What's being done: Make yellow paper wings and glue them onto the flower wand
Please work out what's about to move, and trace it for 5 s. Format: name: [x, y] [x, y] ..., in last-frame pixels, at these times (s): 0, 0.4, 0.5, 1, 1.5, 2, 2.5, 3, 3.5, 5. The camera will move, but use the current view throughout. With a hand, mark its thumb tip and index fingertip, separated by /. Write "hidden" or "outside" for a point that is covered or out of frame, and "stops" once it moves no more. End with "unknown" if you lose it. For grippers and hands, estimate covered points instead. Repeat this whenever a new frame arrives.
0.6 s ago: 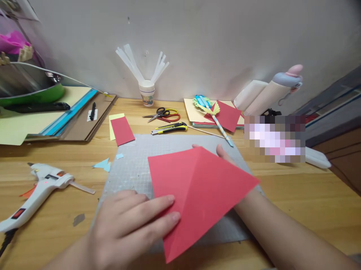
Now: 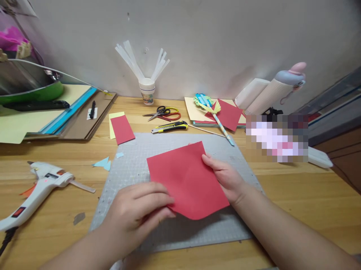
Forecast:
creased red paper square: [187, 180] [188, 166] [187, 166] [180, 175] [181, 167] [167, 177] [165, 177] [168, 176] [168, 179] [169, 183]
left hand: [167, 209]/[175, 201] [162, 196]/[168, 175] [164, 196]/[169, 173] [165, 193]/[170, 183] [154, 180]/[160, 178] [151, 174]/[148, 167] [152, 176]/[140, 175] [156, 172]/[155, 170] [154, 175]/[151, 170] [151, 171]/[154, 173]
right hand: [199, 156]/[186, 154] [206, 150]/[195, 146] [205, 151]/[195, 146] [200, 158]/[189, 151] [198, 162]/[190, 153] [215, 166]/[180, 167] [182, 183]/[182, 170] [184, 181]/[180, 176] stops

